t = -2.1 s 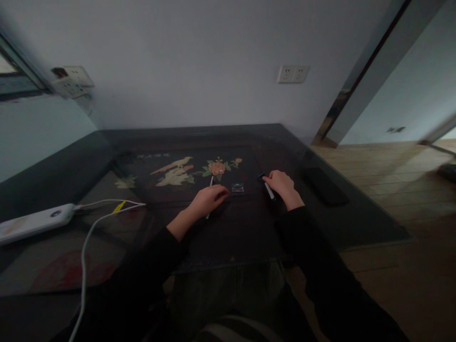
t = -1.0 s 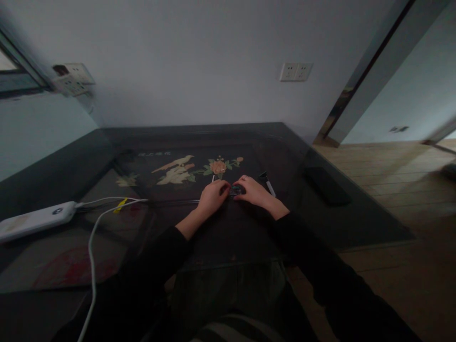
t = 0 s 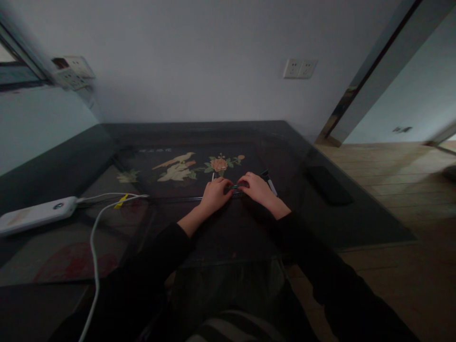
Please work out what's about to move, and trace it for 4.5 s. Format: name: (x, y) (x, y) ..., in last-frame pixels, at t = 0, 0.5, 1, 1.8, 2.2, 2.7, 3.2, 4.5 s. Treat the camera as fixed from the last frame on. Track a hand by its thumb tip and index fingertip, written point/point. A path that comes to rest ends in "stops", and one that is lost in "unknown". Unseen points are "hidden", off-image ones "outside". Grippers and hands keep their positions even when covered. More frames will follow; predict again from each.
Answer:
razor with black and silver handle: (271, 184) (265, 187) (256, 191) hidden hidden hidden hidden hidden
left hand: (232, 190)/(232, 187) (231, 191)/(232, 188) (232, 191)/(233, 188) (233, 192)/(233, 188) (233, 192)/(234, 188) (233, 183)/(234, 179) (234, 181)/(233, 179) (234, 187)/(236, 184)
right hand: (240, 186)/(239, 185) (264, 184)/(262, 181) (249, 181)/(248, 180) (238, 188)/(237, 187) (237, 186)/(236, 188) (234, 179)/(237, 182) (232, 177)/(235, 181) (235, 185)/(238, 187)

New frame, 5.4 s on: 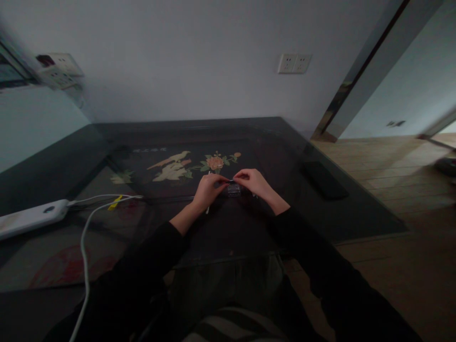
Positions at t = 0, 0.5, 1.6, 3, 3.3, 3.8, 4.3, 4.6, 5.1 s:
small clear razor blade case: (233, 190) (233, 190) (231, 190) (229, 190) (229, 189) (231, 189) (234, 189) (234, 186) (270, 170)
left hand: (227, 185)/(229, 182) (228, 185)/(230, 184) (232, 196)/(231, 185) (231, 197)/(231, 184) (231, 197)/(231, 184) (232, 197)/(231, 183) (208, 179)/(208, 177) (211, 185)/(207, 182) (214, 188)/(217, 187)
right hand: (234, 180)/(234, 182) (233, 184)/(234, 186) (234, 187)/(234, 189) (234, 187)/(234, 188) (234, 186)/(234, 187) (234, 185)/(234, 181) (228, 200)/(227, 185) (228, 198)/(228, 185) (262, 176)/(264, 168)

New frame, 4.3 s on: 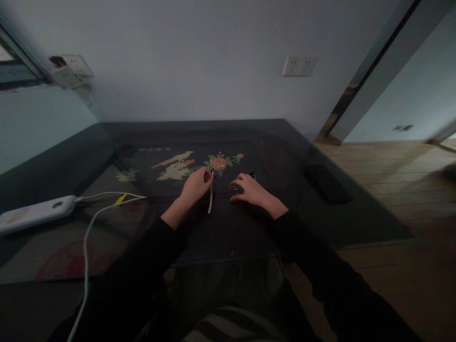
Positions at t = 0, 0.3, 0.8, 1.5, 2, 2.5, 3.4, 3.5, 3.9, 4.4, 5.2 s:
small clear razor blade case: (237, 190) (237, 187) (273, 172) (271, 181) (270, 182) (269, 182) (267, 183) (267, 184) (271, 183) (271, 182) hidden
thin white stick: (212, 192) (211, 192) (216, 191) (242, 188) (242, 189) (243, 188) (247, 188) (247, 188) (248, 188) (246, 187) (243, 188)
left hand: (211, 179)/(211, 177) (214, 185)/(210, 182) (216, 188)/(220, 187) (242, 184)/(243, 183) (243, 185)/(243, 182) (244, 185)/(245, 184) (249, 185)/(248, 187) (249, 185)/(248, 186) (250, 186)/(249, 186) (250, 185)/(248, 187) (245, 184)/(244, 187)
right hand: (230, 200)/(230, 186) (230, 198)/(230, 186) (265, 178)/(267, 169) (266, 188)/(264, 179) (263, 174)/(266, 174) (256, 189)/(255, 186) (259, 187)/(261, 186) (263, 184)/(265, 179) (267, 191)/(266, 179) (267, 189)/(265, 179) (254, 184)/(260, 187)

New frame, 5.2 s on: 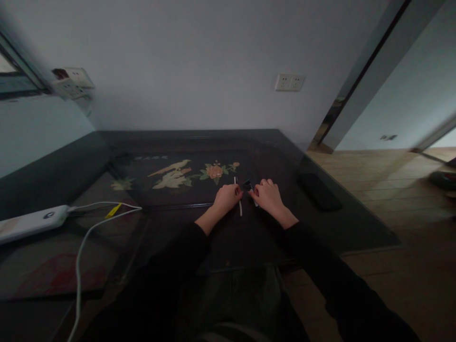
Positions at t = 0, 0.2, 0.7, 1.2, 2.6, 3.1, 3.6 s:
right hand: (250, 192)/(256, 195) (250, 192)/(254, 195) (246, 190)/(253, 196) (263, 197)/(261, 188) (250, 198)/(255, 203) (261, 186)/(263, 186) (258, 194)/(257, 188)

